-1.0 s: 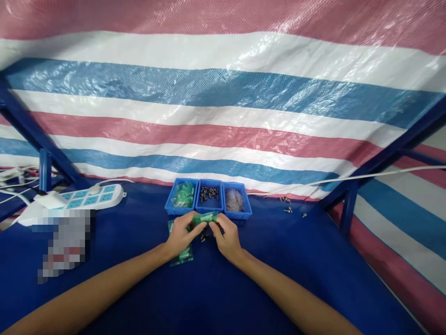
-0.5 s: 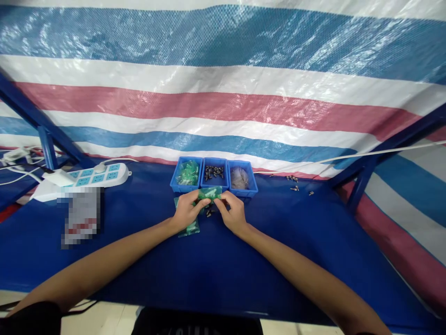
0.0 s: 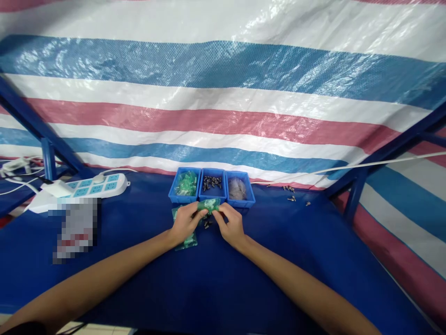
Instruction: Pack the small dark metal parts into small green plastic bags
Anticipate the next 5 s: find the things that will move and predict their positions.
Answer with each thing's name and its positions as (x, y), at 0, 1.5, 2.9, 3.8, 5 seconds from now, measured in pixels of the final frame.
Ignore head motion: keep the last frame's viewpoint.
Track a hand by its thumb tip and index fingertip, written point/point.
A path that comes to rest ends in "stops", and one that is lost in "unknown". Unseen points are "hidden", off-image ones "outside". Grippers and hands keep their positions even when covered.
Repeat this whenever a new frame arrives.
small green plastic bag: (209, 206) (191, 177) hidden hidden hidden
small green plastic bag: (187, 242) (187, 242) (213, 203) (209, 205) (207, 207)
left hand: (207, 210)/(203, 217) (194, 181)/(194, 168) (210, 203)/(204, 210) (209, 206)/(209, 204) (207, 208)/(209, 207)

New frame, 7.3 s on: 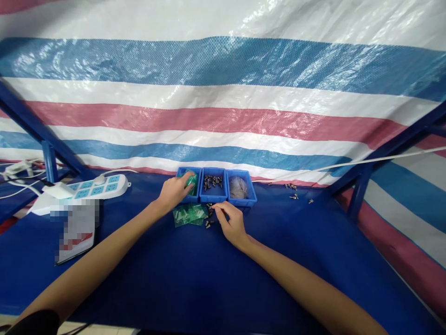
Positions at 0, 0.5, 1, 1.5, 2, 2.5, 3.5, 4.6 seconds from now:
left hand: (192, 184)/(192, 174) (201, 213)/(195, 210) (202, 202)/(202, 204) (204, 203)/(203, 206) (205, 204)/(206, 206) (209, 209)/(210, 203) (207, 208)/(208, 202) (205, 206)/(206, 202)
right hand: (218, 207)/(212, 208) (215, 210)/(212, 214) (207, 227)/(209, 221) (211, 219)/(211, 219) (219, 204)/(216, 205) (217, 206)/(215, 205) (226, 202)/(220, 203) (215, 212)/(212, 214)

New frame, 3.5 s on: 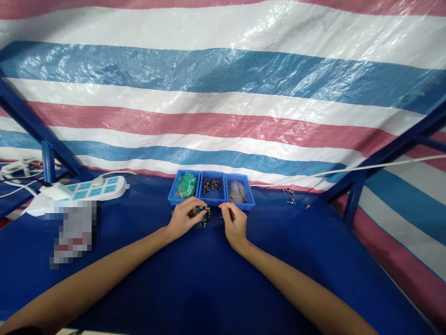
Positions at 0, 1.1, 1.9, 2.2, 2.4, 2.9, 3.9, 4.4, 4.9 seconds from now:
left hand: (205, 211)/(206, 206) (204, 209)/(205, 205) (206, 210)/(206, 206) (207, 213)/(209, 208) (207, 213)/(209, 208) (207, 212)/(209, 208) (201, 209)/(200, 218) (205, 210)/(207, 207) (207, 212)/(207, 213)
right hand: (224, 206)/(219, 207) (213, 215)/(211, 217) (219, 210)/(214, 206) (216, 212)/(212, 209) (214, 213)/(211, 210) (214, 212)/(210, 211) (214, 213)/(210, 214) (214, 214)/(210, 209) (211, 216)/(210, 212)

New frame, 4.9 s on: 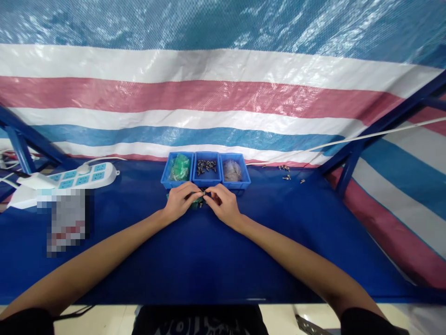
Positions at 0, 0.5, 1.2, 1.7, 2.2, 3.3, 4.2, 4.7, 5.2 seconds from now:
left hand: (201, 194)/(201, 194) (201, 194)/(202, 194) (200, 195)/(203, 195) (201, 195)/(202, 192) (196, 193)/(196, 190) (194, 192)/(196, 192) (192, 190)/(195, 192) (199, 194)/(201, 190) (202, 198)/(203, 190)
right hand: (206, 197)/(205, 193) (207, 196)/(205, 193) (207, 196)/(204, 192) (208, 195)/(205, 191) (208, 194)/(205, 197) (221, 194)/(216, 203) (208, 198)/(210, 200) (209, 192)/(207, 196) (207, 192)/(208, 200)

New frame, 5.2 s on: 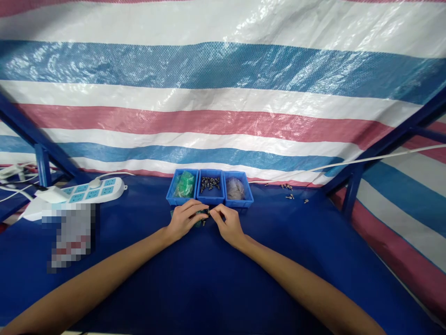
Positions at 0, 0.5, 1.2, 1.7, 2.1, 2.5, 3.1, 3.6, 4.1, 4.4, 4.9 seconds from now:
right hand: (212, 210)/(212, 218) (213, 210)/(211, 216) (213, 210)/(210, 213) (212, 211)/(210, 213) (212, 212)/(209, 211) (210, 213)/(208, 209) (210, 213)/(208, 209) (212, 210)/(207, 210) (212, 210)/(209, 215) (211, 211)/(208, 216) (212, 211)/(209, 208)

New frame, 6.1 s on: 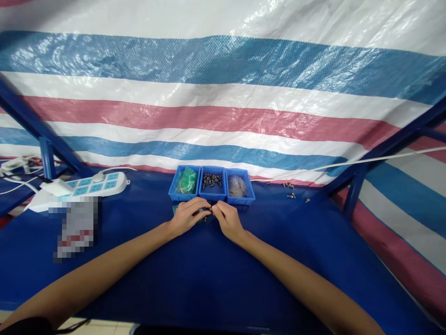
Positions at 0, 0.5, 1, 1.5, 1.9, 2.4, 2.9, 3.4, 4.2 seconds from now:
left hand: (209, 212)/(210, 207) (206, 207)/(208, 202) (203, 205)/(206, 198) (204, 207)/(207, 204) (205, 207)/(208, 204) (204, 207)/(206, 204) (205, 209)/(205, 203) (204, 208)/(206, 205) (201, 205)/(203, 203)
right hand: (214, 206)/(215, 216) (212, 205)/(215, 217) (211, 208)/(209, 205) (211, 210)/(209, 206) (212, 208)/(208, 207) (213, 206)/(210, 210) (208, 212)/(207, 209) (222, 209)/(221, 215) (206, 216)/(206, 213)

